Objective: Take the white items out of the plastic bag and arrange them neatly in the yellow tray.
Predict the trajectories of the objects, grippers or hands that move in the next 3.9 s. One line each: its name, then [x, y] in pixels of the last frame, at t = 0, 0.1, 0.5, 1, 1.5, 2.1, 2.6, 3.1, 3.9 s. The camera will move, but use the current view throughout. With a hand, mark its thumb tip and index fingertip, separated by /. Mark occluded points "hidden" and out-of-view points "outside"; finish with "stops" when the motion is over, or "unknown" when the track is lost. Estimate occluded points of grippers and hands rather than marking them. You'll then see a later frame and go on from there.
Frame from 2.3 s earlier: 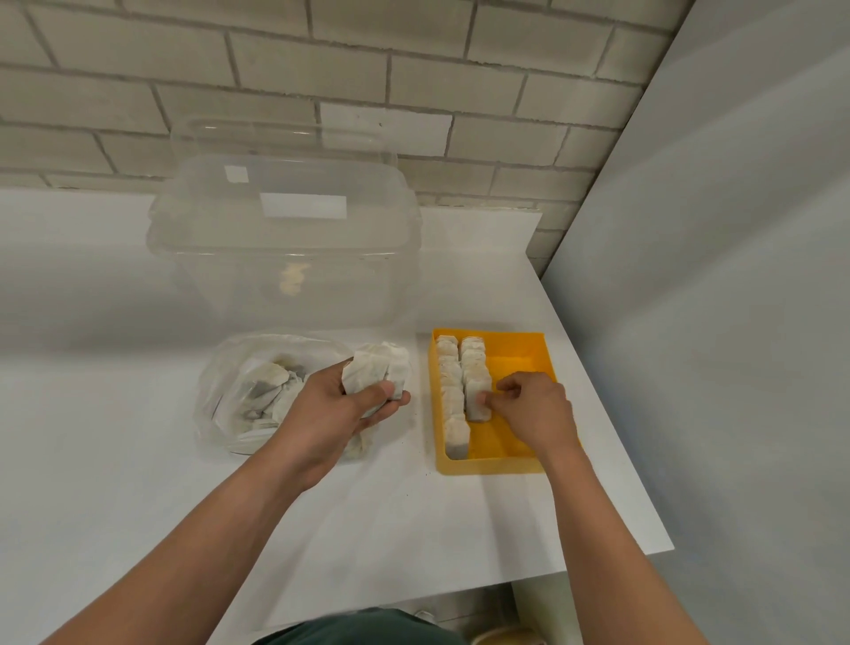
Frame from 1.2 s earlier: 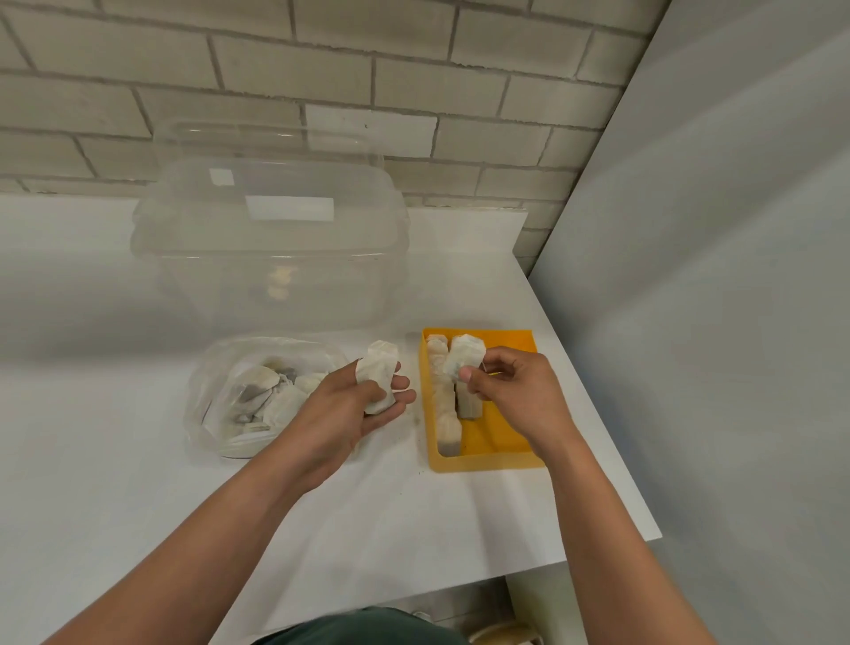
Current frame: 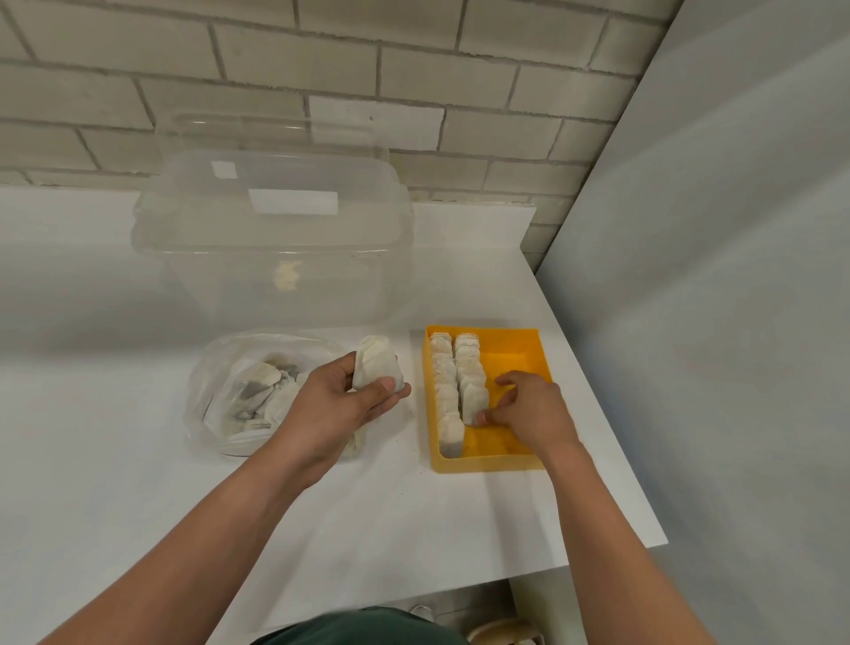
small stack of white tea bags: [377, 363] [384, 364] [405, 371] [400, 368] [406, 372] [398, 370] [423, 377] [473, 372] [480, 423]
white tea bag: hidden hidden hidden [438, 374] [486, 385] [476, 411] [480, 416] [480, 416] hidden
left hand: [392, 380]/[397, 364] [400, 380]/[401, 362] [424, 388]/[425, 363] [416, 388]/[424, 370] [411, 390]/[421, 379] [405, 392]/[410, 383] [430, 395]/[421, 373] [458, 426]/[447, 385] [460, 456]/[440, 393]
right hand: [475, 413]/[495, 384] [479, 380]/[490, 359] [429, 376]/[431, 372] [444, 385]/[442, 379] [488, 396]/[495, 397] [475, 423]/[487, 414] [461, 366]/[460, 358] [481, 376]/[481, 377] [482, 420]/[490, 417]

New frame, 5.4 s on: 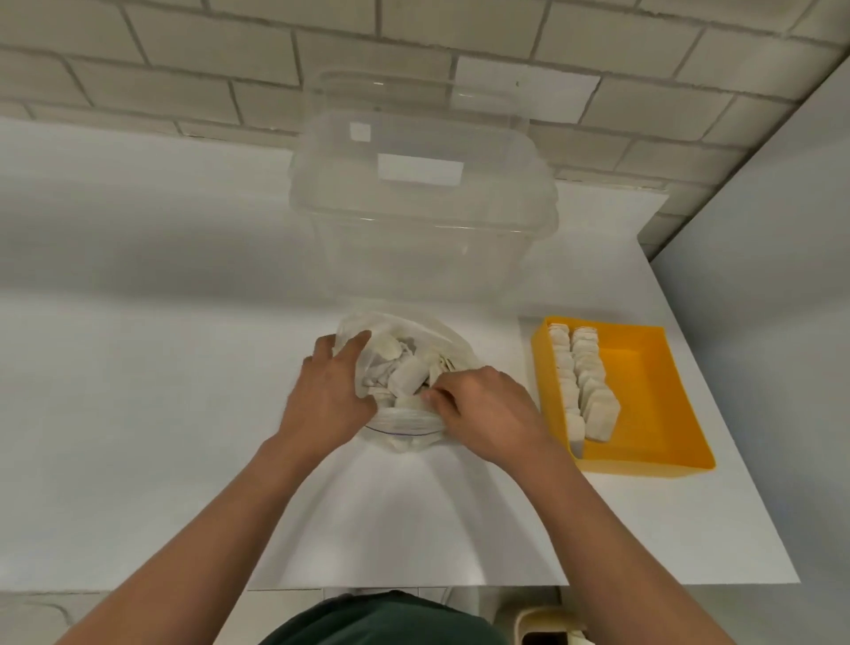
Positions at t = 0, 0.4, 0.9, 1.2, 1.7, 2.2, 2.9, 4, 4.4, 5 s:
clear plastic bag: [405, 382] [433, 389] [439, 401] [442, 398] [449, 404] stops
bunch of white and grey tea bags: hidden hidden hidden hidden [451, 381] [437, 375] [430, 366] [461, 367] [485, 370] [497, 377]
white tea bag: hidden hidden hidden hidden hidden hidden hidden [575, 387] [618, 435] [605, 430]
left hand: [368, 399]/[364, 331] [391, 419]/[404, 335] [406, 426]/[414, 350] [423, 408]/[425, 351] [433, 406]/[422, 369] [439, 366]/[460, 355] [438, 367]/[444, 344] [479, 364]/[481, 357] [499, 366]/[501, 358] [510, 371]/[511, 362]
right hand: [431, 385]/[444, 403] [461, 388]/[451, 365] [468, 393]/[478, 382] [471, 383]/[477, 376] [456, 364]/[460, 357] [447, 365]/[446, 357] [457, 359]/[459, 342] [590, 369]/[590, 369] [624, 415]/[622, 416] [610, 415]/[620, 406]

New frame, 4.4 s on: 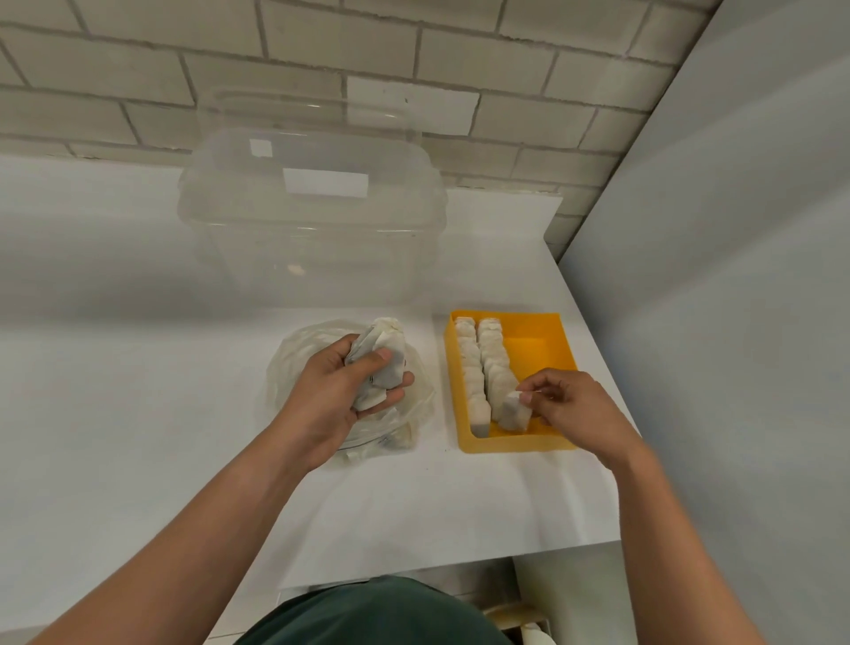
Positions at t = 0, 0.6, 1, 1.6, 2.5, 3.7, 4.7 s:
bunch of white and grey tea bags: [377, 359] [391, 366] [397, 365] [415, 362] [408, 357] [396, 357] [404, 327]
white tea bag: hidden hidden hidden hidden [534, 322] [517, 332] [523, 322]
left hand: [388, 354]/[394, 348] [400, 358]/[405, 351] [410, 355]/[412, 350] [430, 356]/[434, 347] [412, 348]/[422, 347] [401, 340]/[409, 344] [409, 331]/[420, 325]
right hand: [519, 392]/[517, 393] [511, 395]/[520, 386] [500, 425]/[522, 409] [438, 355]/[438, 353] [535, 327]/[532, 322] [531, 330]/[535, 320] [463, 325]/[462, 325]

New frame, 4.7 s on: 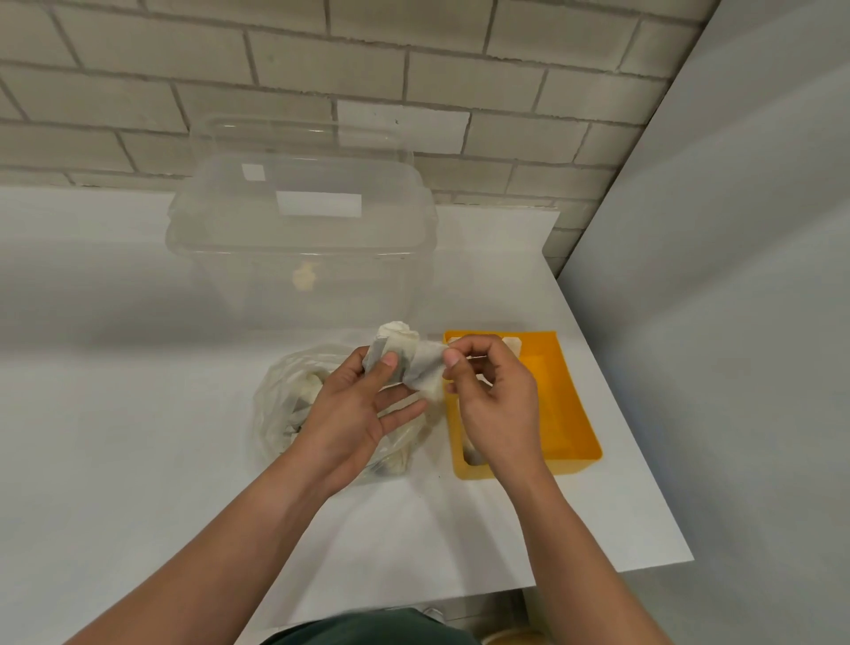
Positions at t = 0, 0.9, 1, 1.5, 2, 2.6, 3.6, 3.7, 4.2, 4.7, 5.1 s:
bunch of white and grey tea bags: [390, 352] [399, 360] [394, 361] [385, 358] [384, 358] [398, 356] [410, 366] [407, 363] [400, 363] [398, 364] [410, 363]
white tea bag: [425, 364] [473, 349] [510, 343] [511, 361] [512, 356] hidden hidden hidden hidden hidden hidden
white tea bag: hidden hidden hidden hidden hidden hidden [491, 340] [518, 338] [513, 364] [512, 358] [513, 355]
left hand: [396, 358]/[407, 350] [405, 365]/[409, 362] [400, 366]/[405, 362] [388, 363]/[395, 360] [388, 362]/[394, 360] [401, 365]/[405, 356] [404, 370]/[423, 368] [405, 369]/[421, 367] [399, 371]/[408, 370] [398, 371]/[405, 370] [413, 373]/[416, 368]
right hand: [450, 351]/[449, 351] [479, 352]/[478, 347] [515, 346]/[515, 342] [521, 361]/[517, 357] [510, 366]/[514, 379] [467, 338]/[465, 332] [491, 356]/[491, 353] [517, 350]/[516, 347] [527, 376]/[517, 368] [518, 371]/[516, 376] [479, 340]/[474, 336]

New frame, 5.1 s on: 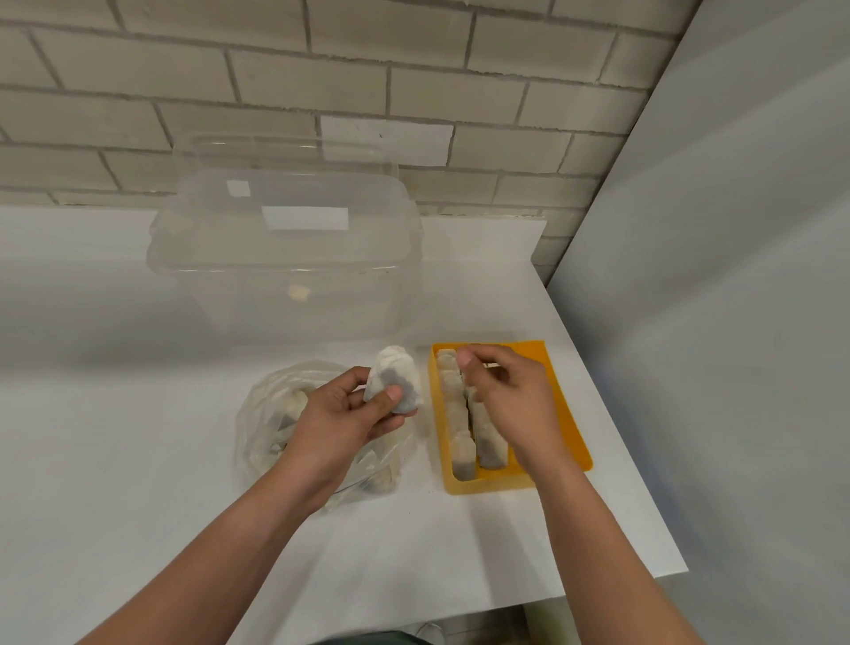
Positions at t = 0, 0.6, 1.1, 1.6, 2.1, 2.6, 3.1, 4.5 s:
bunch of white and grey tea bags: [394, 379] [395, 369] [408, 369] [400, 369] [399, 371] [420, 376] [450, 384] [506, 382]
white tea bag: hidden [426, 368] [505, 352] [503, 380] [503, 377] [506, 373] [511, 368] hidden
left hand: [397, 388]/[401, 383] [401, 383]/[408, 374] [396, 380]/[414, 378] [392, 386]/[405, 378] [400, 393]/[409, 378] [421, 394]/[416, 380] [448, 404]/[440, 392] [476, 447]/[460, 383]
right hand: [464, 354]/[459, 350] [433, 378]/[434, 357] [512, 363]/[508, 361] [519, 388]/[509, 385] [503, 382]/[506, 392] [469, 371]/[466, 354] [461, 390]/[461, 390] [518, 385]/[532, 363]

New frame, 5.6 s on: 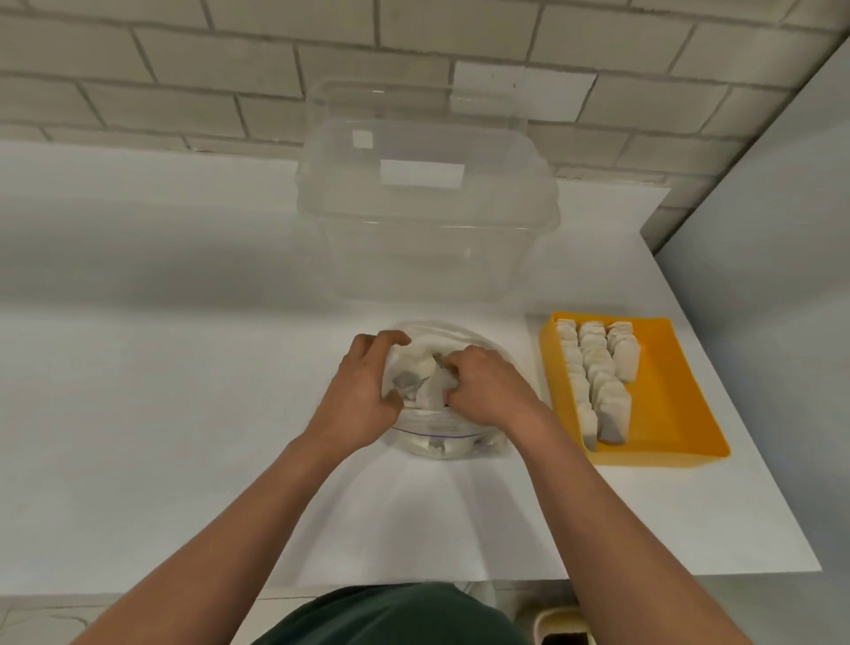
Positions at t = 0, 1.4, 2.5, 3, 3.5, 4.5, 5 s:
handful of white tea bags: hidden [408, 376] [418, 355] [415, 351] [461, 356] [523, 358] [544, 356]
white tea bag: hidden hidden hidden [491, 371] [515, 378] [580, 340] [593, 346]
left hand: [391, 396]/[408, 344] [377, 391]/[394, 331] [431, 359]/[452, 354] [437, 366]/[452, 350] [470, 339]/[491, 348] [555, 377]/[552, 351] [581, 369]/[579, 348]
right hand: [452, 390]/[441, 376] [399, 376]/[411, 355] [419, 353]/[419, 325] [448, 353]/[450, 335] [472, 375]/[480, 355] [607, 319]/[591, 324] [601, 334]/[594, 307]

